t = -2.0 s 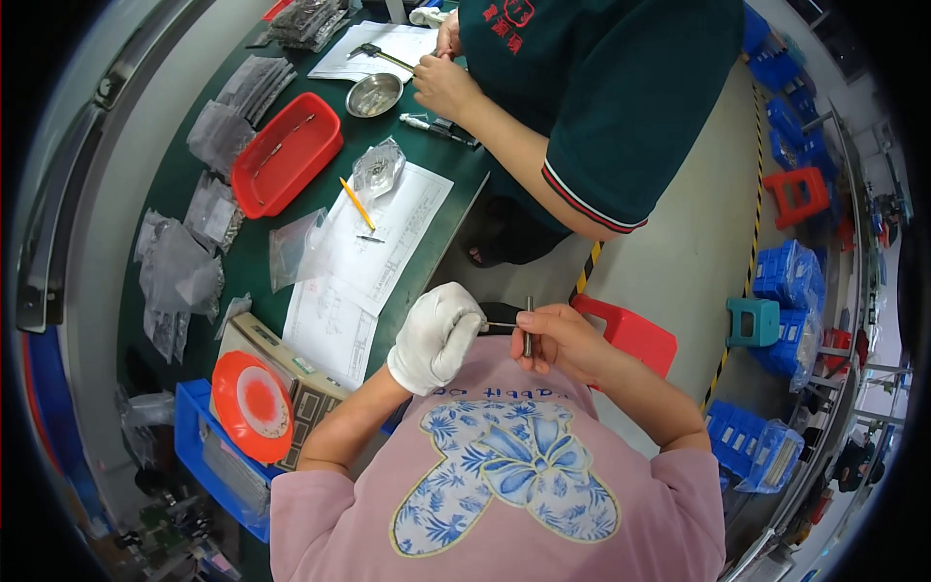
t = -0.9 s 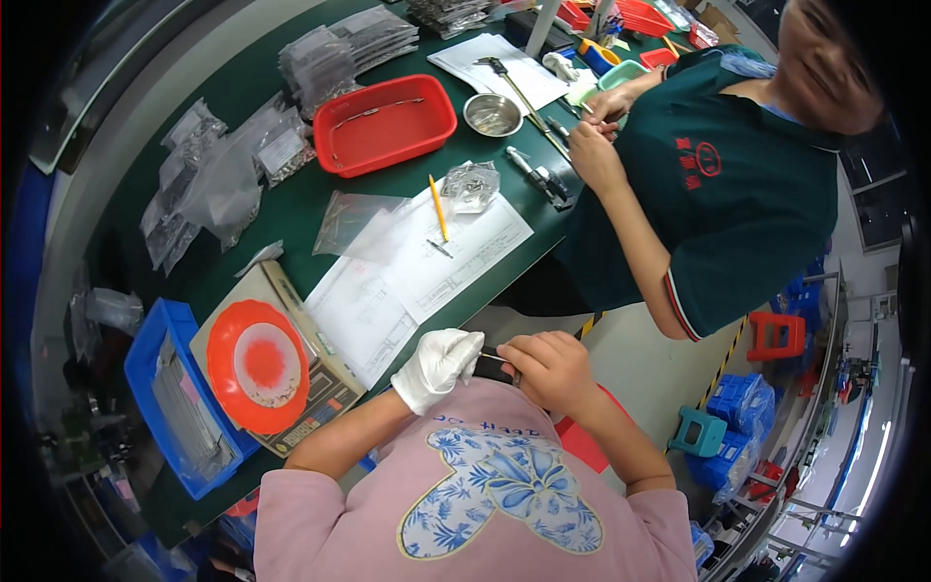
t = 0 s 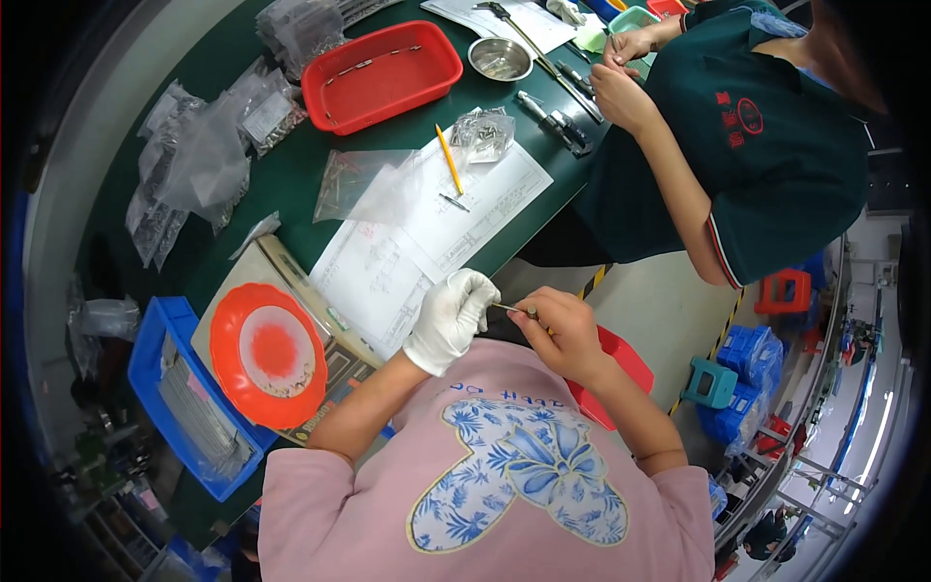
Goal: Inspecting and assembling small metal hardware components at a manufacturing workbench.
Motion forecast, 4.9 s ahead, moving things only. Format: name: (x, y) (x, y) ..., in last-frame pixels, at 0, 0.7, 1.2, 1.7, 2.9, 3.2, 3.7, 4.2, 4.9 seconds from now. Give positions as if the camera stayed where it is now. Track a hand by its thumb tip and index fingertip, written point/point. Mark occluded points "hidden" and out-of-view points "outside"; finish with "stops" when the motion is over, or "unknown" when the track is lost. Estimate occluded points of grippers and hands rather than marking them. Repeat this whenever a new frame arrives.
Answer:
T-handle metal tap tool: (518, 310) (542, 306) (530, 311) (535, 306) (535, 300) (534, 296) (530, 294) (524, 296) (513, 304)
left hand: (486, 292)/(491, 297) (493, 292)/(491, 295) (486, 293)/(477, 315) (485, 289)/(487, 292) (486, 283)/(485, 302) (480, 282)/(481, 299) (476, 275)/(479, 301) (480, 269)/(482, 301) (475, 274)/(472, 304)
right hand: (520, 316)/(524, 314) (534, 300)/(522, 323) (521, 312)/(508, 328) (524, 308)/(512, 324) (525, 301)/(513, 318) (524, 299)/(513, 315) (521, 296)/(512, 312) (516, 305)/(522, 307) (515, 307)/(515, 300)

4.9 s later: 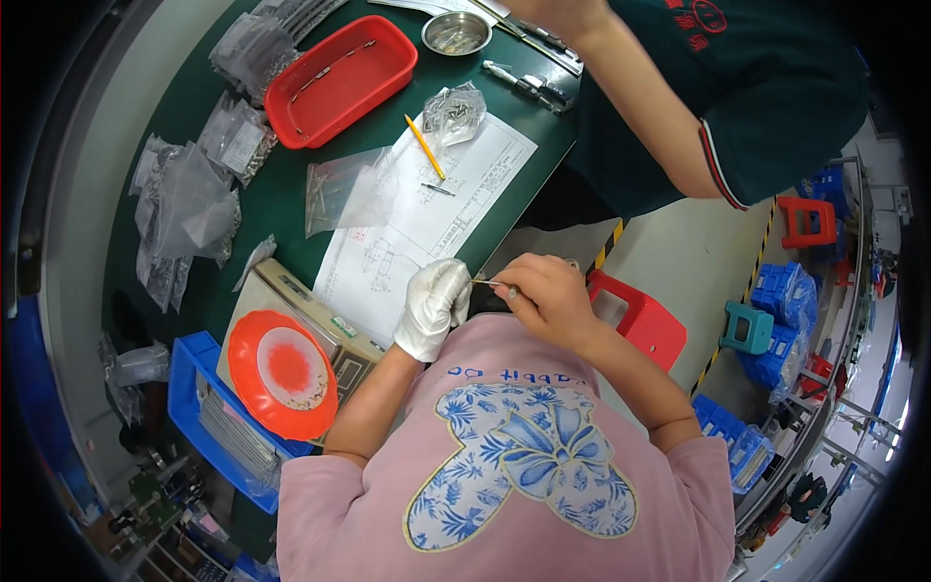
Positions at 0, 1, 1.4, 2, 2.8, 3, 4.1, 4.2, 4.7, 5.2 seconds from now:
T-handle metal tap tool: (503, 287) (504, 291) (501, 300) (501, 296) (507, 286) (505, 285) (550, 286) (559, 282) stops
small silver metal part: (471, 281) (459, 286) (462, 287) (461, 282) (470, 280) (471, 277) (405, 225) (398, 225) (359, 195) hidden
left hand: (459, 263)/(463, 292) (455, 264)/(464, 303) (456, 265)/(461, 299) (455, 261)/(465, 293) (460, 277)/(466, 280) (457, 267)/(466, 273) (416, 225)/(410, 226) (405, 222)/(399, 220) (342, 198)/(355, 193) (411, 253)/(405, 251)
right hand: (507, 289)/(504, 283) (513, 292)/(498, 282) (514, 289)/(495, 284) (506, 291)/(494, 281) (515, 287)/(500, 277) (517, 284)/(502, 274) (553, 286)/(543, 273) (560, 282)/(555, 268) (556, 286)/(552, 274) (556, 277)/(553, 266)

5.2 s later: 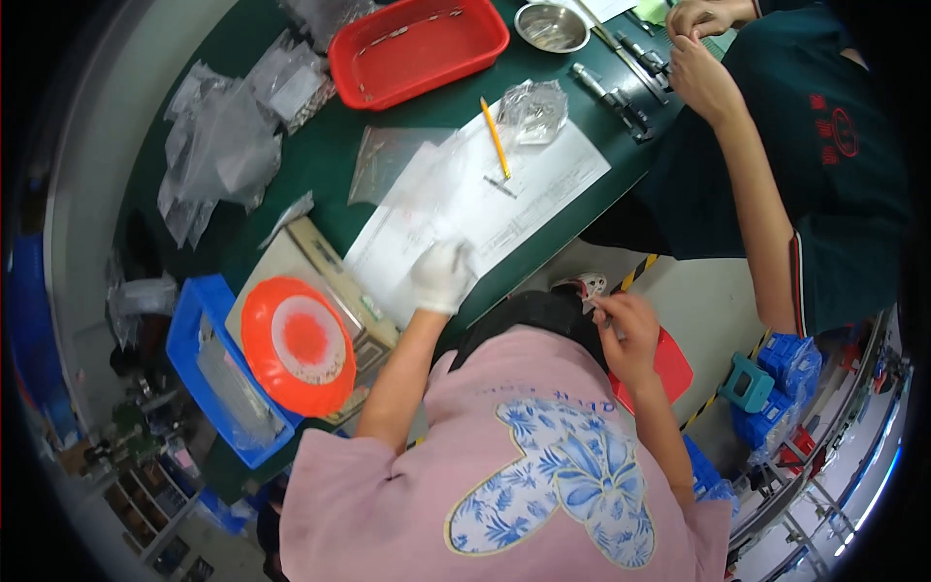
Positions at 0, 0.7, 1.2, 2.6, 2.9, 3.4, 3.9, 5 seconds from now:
T-handle metal tap tool: (601, 310) (611, 310) (636, 344) (642, 373) (615, 318) (616, 339) (612, 333) (610, 330)
small silver metal part: hidden hidden hidden (521, 102) (570, 264) (575, 290) (580, 293) (568, 304)
left hand: (458, 243)/(452, 239) (421, 193)/(430, 194) (475, 107)/(474, 100) (517, 95)/(517, 96) (561, 242)/(569, 249) (565, 276)/(579, 285) (572, 277)/(582, 282) (559, 297)/(559, 299)
right hand: (602, 309)/(603, 298) (606, 310)/(607, 299) (626, 338)/(629, 329) (638, 369)/(642, 362) (616, 321)/(622, 318) (612, 331)/(619, 327) (610, 327)/(618, 322) (606, 321)/(580, 331)

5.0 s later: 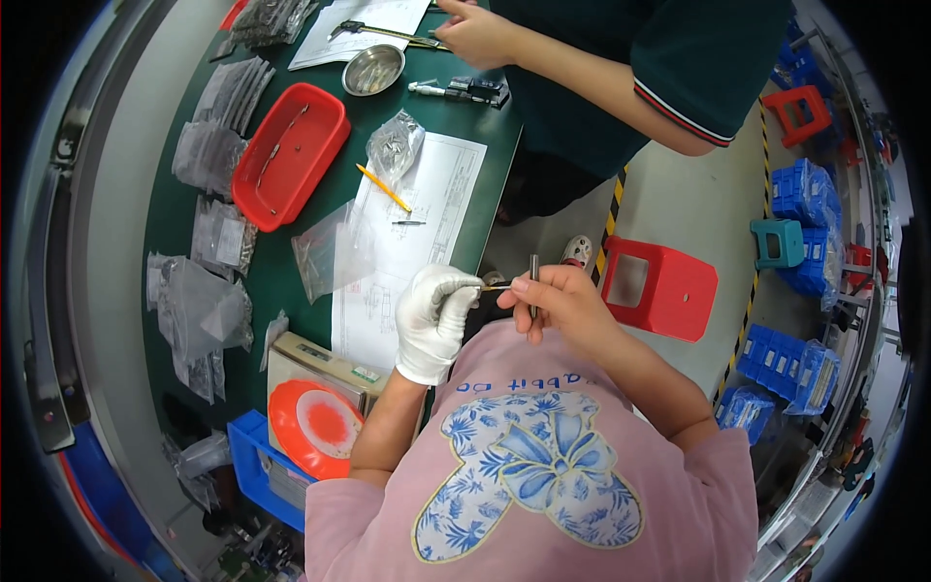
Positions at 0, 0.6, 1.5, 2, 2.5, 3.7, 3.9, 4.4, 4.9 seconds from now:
left hand: (468, 287)/(471, 289) (460, 287)/(469, 289) (468, 289)/(477, 293) (472, 291)/(479, 295) (477, 293)/(484, 300) (474, 301)/(487, 315) (481, 305)/(488, 304) stops
right hand: (518, 282)/(505, 304) (545, 279)/(516, 267) (545, 288)/(540, 259) (541, 316)/(545, 307) (546, 316)/(544, 306) (548, 298)/(530, 289) (542, 295)/(524, 269) (552, 305)/(536, 271) (552, 295)/(541, 270)

